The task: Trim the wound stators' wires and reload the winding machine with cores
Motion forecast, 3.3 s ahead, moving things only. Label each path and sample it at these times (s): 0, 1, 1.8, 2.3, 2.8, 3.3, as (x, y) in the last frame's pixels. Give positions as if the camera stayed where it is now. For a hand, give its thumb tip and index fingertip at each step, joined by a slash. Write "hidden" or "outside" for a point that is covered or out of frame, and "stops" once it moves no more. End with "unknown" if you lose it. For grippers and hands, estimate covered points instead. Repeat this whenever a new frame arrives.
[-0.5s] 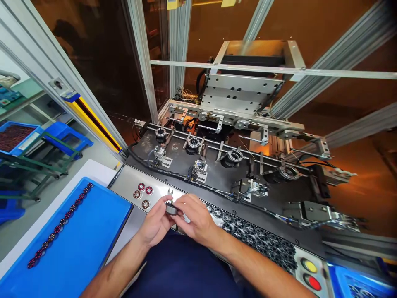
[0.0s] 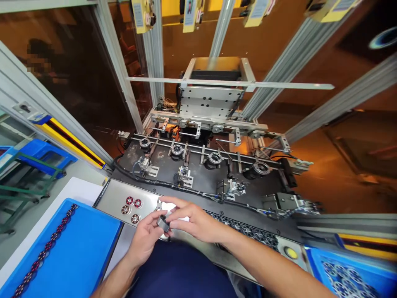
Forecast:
black and silver stator core: (164, 223) (218, 151) (217, 152) (218, 156) stops
black and silver stator core: hidden (223, 239) (223, 239) (223, 239) (214, 242) (198, 238)
left hand: (163, 228)/(167, 213) (164, 209)/(166, 209) (168, 210)/(169, 210) (194, 235)/(198, 231) (215, 254)/(216, 244) (196, 241)/(190, 233)
right hand: (170, 227)/(164, 230) (216, 157)/(216, 158) (216, 157)/(212, 153) (232, 165)/(214, 158) (242, 179)/(232, 165) (200, 243)/(193, 229)

